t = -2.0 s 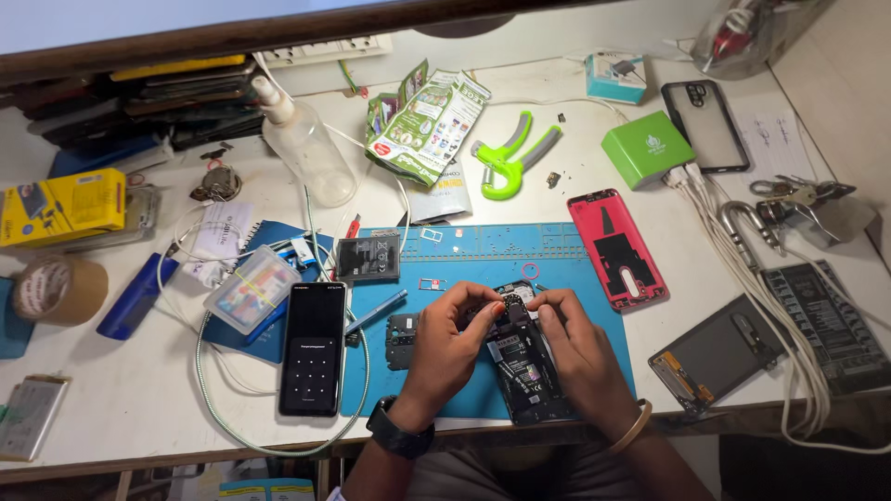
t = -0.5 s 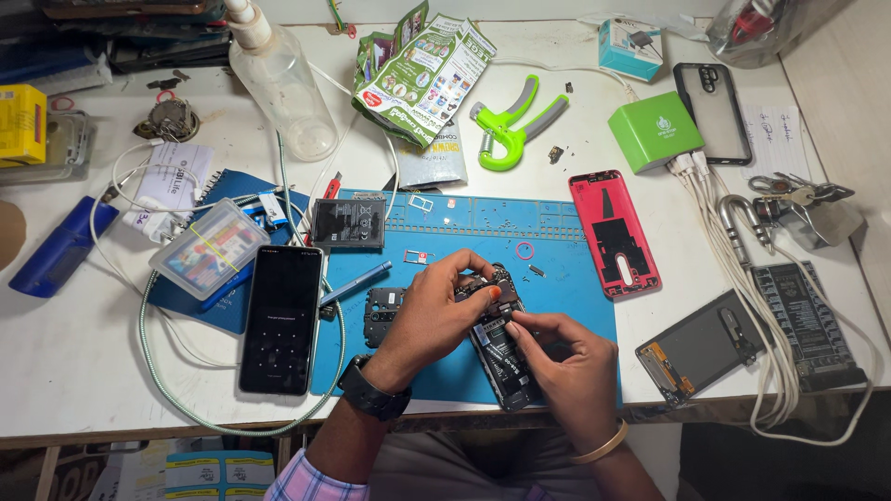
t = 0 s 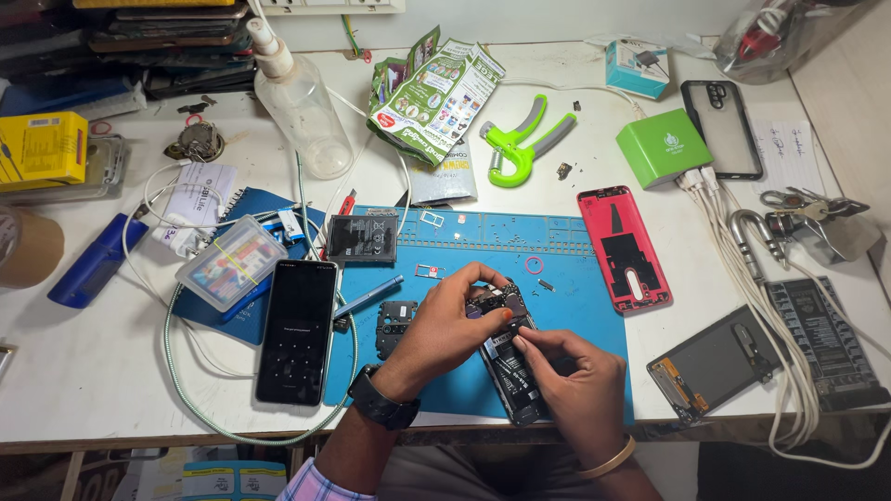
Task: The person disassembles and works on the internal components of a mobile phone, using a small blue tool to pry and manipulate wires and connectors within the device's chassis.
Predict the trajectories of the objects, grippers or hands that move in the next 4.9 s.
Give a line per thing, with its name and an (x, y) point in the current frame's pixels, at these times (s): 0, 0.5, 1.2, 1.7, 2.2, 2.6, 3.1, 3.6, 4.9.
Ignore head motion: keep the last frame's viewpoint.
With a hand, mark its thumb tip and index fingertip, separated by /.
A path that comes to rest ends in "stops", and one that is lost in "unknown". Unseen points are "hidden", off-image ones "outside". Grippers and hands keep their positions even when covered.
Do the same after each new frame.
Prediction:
left hand: (506, 311)/(502, 289) (512, 320)/(503, 283) (508, 316)/(496, 280) (498, 313)/(504, 290) (499, 307)/(496, 282) (494, 312)/(487, 281) (480, 336)/(481, 298) (479, 341)/(478, 318) (457, 348)/(468, 321)
right hand: (521, 343)/(522, 328) (520, 343)/(521, 330) (523, 345)/(524, 325) (538, 340)/(535, 318) (488, 407)/(513, 350) (513, 397)/(516, 333) (515, 401)/(503, 328) (496, 394)/(510, 315) (491, 392)/(505, 328)

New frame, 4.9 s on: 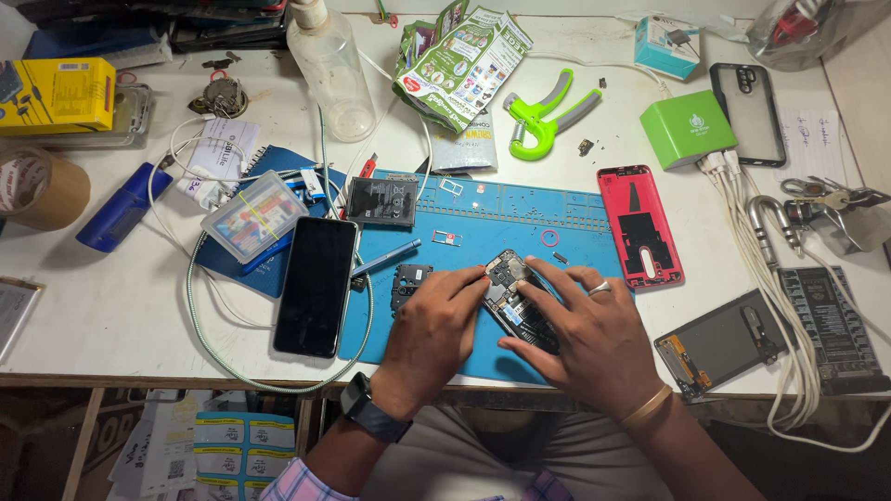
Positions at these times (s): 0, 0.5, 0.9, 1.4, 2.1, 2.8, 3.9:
opened phone chassis with exposed battery and circuit board: (532, 309) (530, 307) (544, 308) (551, 309) (559, 307) (556, 303) (551, 301)
left hand: (474, 304)/(486, 277) (480, 314)/(483, 291) (503, 326)/(502, 258) (508, 328)/(510, 269) (503, 315)/(504, 267) (500, 319)/(501, 266) (503, 321)/(508, 268)
right hand: (506, 347)/(524, 286) (507, 334)/(523, 279) (528, 341)/(530, 271) (530, 341)/(536, 272) (533, 339)/(539, 278) (533, 339)/(531, 286) (532, 338)/(535, 268)

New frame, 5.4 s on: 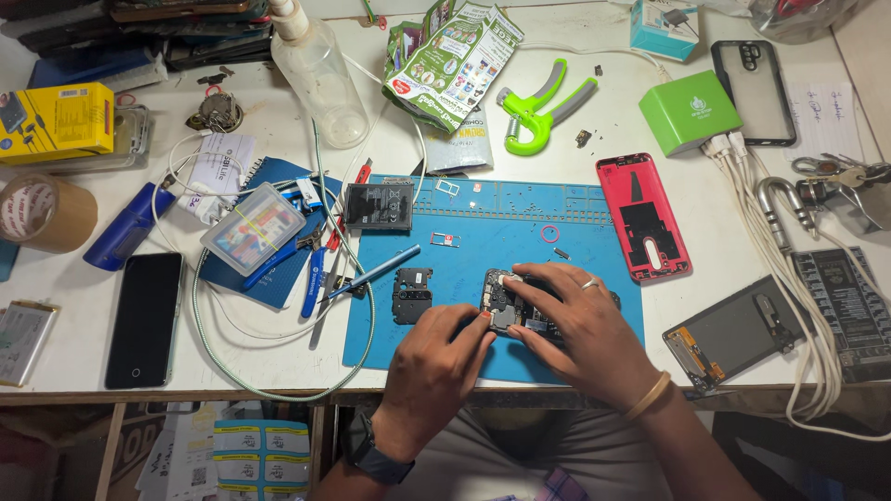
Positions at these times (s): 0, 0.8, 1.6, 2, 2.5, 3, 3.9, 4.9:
left hand: (489, 340)/(486, 315) (461, 337)/(475, 315) (473, 343)/(481, 322) (483, 353)/(484, 324) (489, 352)/(485, 322) (489, 350)/(489, 322) (513, 350)/(505, 316) (509, 329)/(506, 270)
right hand: (514, 335)/(507, 279) (514, 330)/(507, 281) (512, 326)/(502, 279) (512, 326)/(502, 285) (508, 332)/(499, 288) (512, 322)/(504, 288) (524, 324)/(514, 295) (523, 330)/(527, 272)

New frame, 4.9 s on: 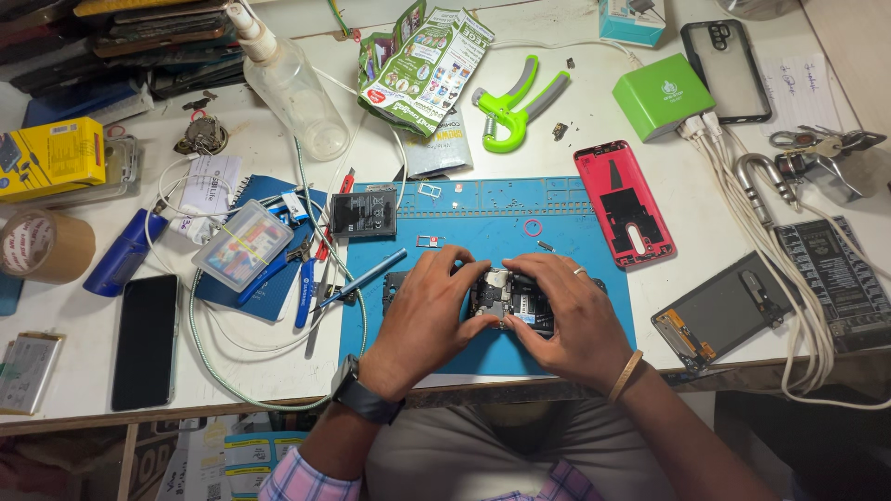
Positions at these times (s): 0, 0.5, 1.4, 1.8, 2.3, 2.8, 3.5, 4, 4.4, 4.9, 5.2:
left hand: (495, 322)/(488, 264) (501, 322)/(488, 265) (498, 319)/(495, 270) (498, 321)/(494, 266) (496, 319)/(493, 261) (499, 319)/(480, 264) (536, 280)/(530, 264) (498, 272)/(495, 261) (492, 312)/(485, 261) (493, 294)/(488, 261) (492, 302)/(489, 263)
right hand: (509, 322)/(509, 264) (528, 313)/(530, 261) (528, 341)/(541, 258) (527, 337)/(536, 264) (524, 330)/(510, 275) (524, 331)/(518, 267) (518, 331)/(535, 251) (519, 333)/(533, 254) stops

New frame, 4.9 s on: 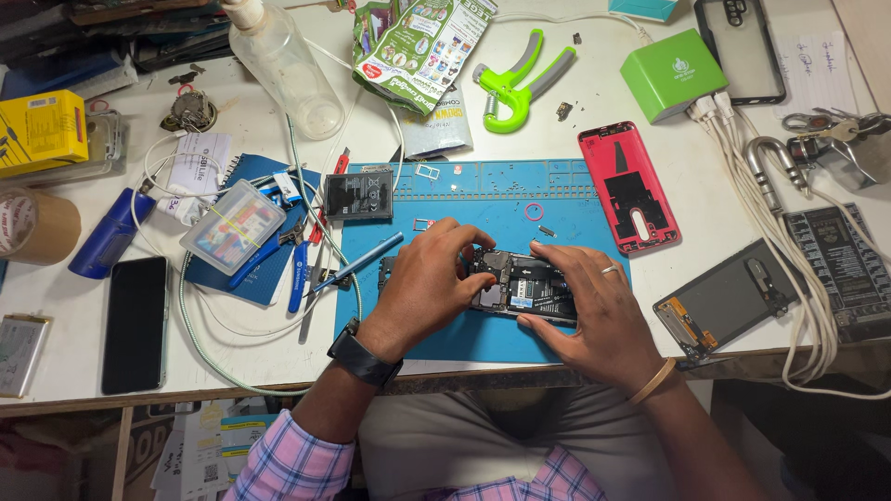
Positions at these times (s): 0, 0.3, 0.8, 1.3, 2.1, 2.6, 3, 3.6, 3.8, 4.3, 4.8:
left hand: (495, 284)/(490, 249) (494, 292)/(490, 252) (491, 309)/(487, 252) (488, 310)/(487, 252) (483, 312)/(475, 284) (478, 332)/(492, 298) (474, 328)/(495, 296) (487, 330)/(501, 298) (492, 330)/(504, 298) (492, 334)/(501, 302) (489, 337)/(500, 306)
right hand: (521, 323)/(537, 246) (522, 323)/(535, 249) (523, 322)/(532, 249) (521, 322)/(509, 266) (493, 324)/(495, 276) (500, 323)/(494, 271) (541, 326)/(530, 294) (539, 317)/(536, 288) (537, 289)/(541, 263) (570, 274)/(582, 256) (579, 274)/(590, 256)

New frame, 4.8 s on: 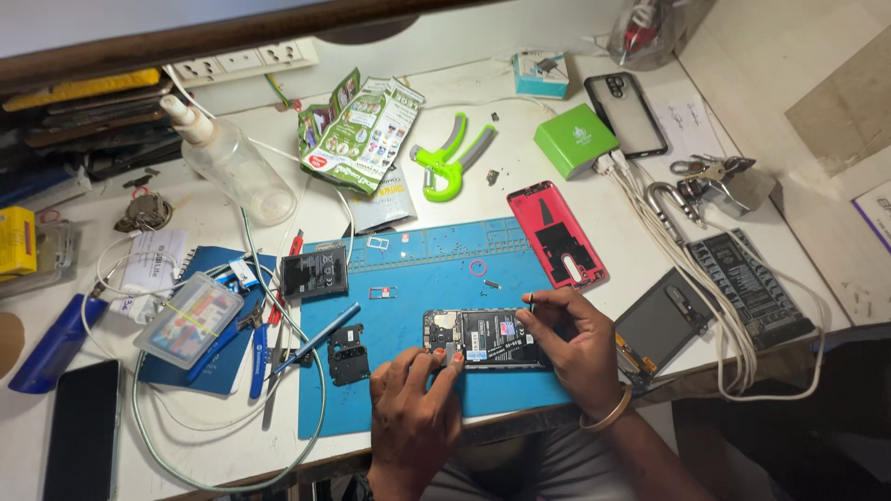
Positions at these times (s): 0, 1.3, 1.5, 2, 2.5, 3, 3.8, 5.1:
small black plastic motherboard cover: (347, 354) (347, 354) (347, 354) (347, 354) (347, 354) (347, 354) (347, 354) (447, 360)
left hand: (449, 391)/(454, 359) (450, 389)/(455, 361) (450, 389)/(455, 360) (450, 389)/(453, 360) (450, 389)/(455, 361) (450, 389)/(456, 358) (355, 386)/(328, 326) (444, 392)/(445, 333)
right hand: (521, 319)/(528, 301) (528, 314)/(532, 297) (529, 314)/(531, 296) (529, 314)/(533, 297) (530, 314)/(533, 299) (486, 348)/(481, 317) (477, 352)/(467, 328) (484, 359)/(465, 325)

